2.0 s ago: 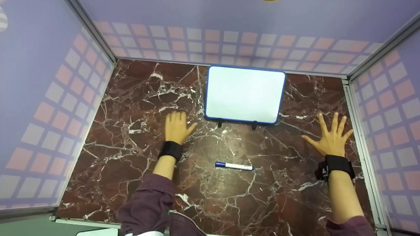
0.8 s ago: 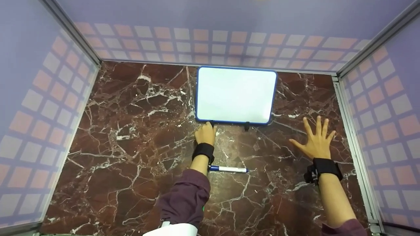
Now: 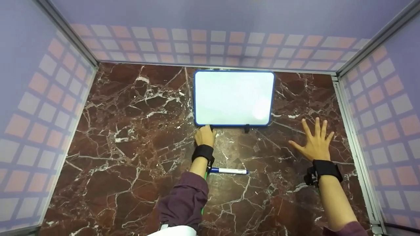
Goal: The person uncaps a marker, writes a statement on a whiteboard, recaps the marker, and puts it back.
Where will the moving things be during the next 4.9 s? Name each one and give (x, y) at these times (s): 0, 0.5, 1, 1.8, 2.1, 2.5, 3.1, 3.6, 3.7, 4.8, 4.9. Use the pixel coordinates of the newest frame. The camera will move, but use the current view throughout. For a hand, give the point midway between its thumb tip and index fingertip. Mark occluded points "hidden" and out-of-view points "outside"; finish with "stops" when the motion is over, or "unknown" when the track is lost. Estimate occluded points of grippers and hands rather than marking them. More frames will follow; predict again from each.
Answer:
blue-framed whiteboard: (234, 98) (234, 105) (233, 114) (233, 127) stops
white marker with blue end: (232, 171) (232, 171) (232, 171) (232, 171) (232, 171) (232, 171) (231, 169) (231, 157) (233, 155) (236, 151) (236, 151)
left hand: (209, 128) (208, 134) (206, 145) (204, 158) (204, 156) (216, 162) (215, 165) (214, 154) (215, 151) (223, 151) (224, 151)

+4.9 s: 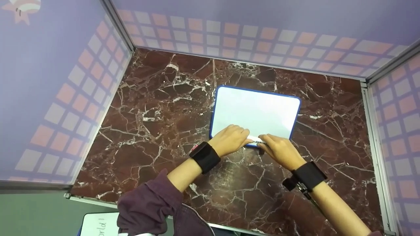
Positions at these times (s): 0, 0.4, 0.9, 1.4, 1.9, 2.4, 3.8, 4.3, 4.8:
white marker with blue end: (256, 139) (258, 139) (261, 131) (256, 119) (250, 115) (240, 113) (235, 117) (233, 123) (235, 118)
blue marker cap: hidden hidden (228, 120) (205, 117) (208, 121) (208, 125) stops
left hand: (245, 137) (246, 138) (232, 125) (210, 110) (211, 111) (211, 117) stops
right hand: (257, 139) (260, 139) (264, 131) (257, 116) (248, 111) (237, 109) (230, 112) (229, 118) (230, 113)

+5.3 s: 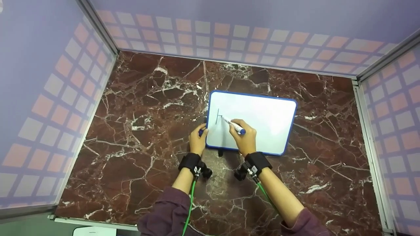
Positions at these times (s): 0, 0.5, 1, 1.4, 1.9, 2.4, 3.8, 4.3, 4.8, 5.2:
white marker with blue end: (234, 125) (237, 120) (234, 126) (233, 131) (237, 129) (240, 127) (237, 132) (238, 132) (245, 123) (246, 122)
right hand: (229, 120) (232, 116) (229, 121) (228, 127) (232, 124) (235, 122) (232, 127) (234, 127) (241, 119) (241, 116)

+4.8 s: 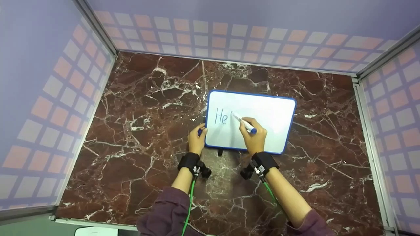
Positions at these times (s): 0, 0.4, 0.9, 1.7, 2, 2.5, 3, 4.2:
white marker with blue end: (244, 123) (245, 121) (242, 124) (240, 134) (243, 133) (249, 123) (248, 124) (252, 133)
right hand: (240, 118) (240, 115) (238, 119) (236, 129) (239, 127) (244, 117) (243, 119) (248, 127)

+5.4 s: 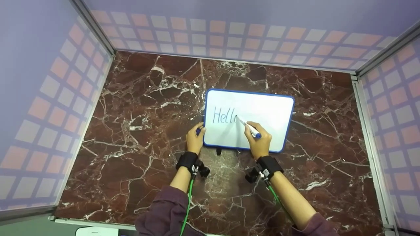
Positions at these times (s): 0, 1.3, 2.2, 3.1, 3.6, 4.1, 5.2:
white marker with blue end: (249, 128) (248, 134) (253, 133) (258, 130) (258, 126) (257, 131) (260, 130)
right hand: (245, 122) (244, 129) (250, 128) (255, 124) (255, 121) (253, 126) (256, 125)

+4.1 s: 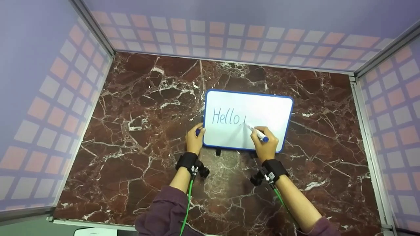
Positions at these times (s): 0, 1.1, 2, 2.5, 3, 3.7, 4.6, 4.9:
white marker with blue end: (257, 132) (259, 131) (261, 132) (263, 130) (265, 135) (267, 130) (264, 135) (264, 135)
right hand: (253, 126) (256, 126) (257, 127) (259, 124) (261, 129) (263, 124) (261, 130) (261, 130)

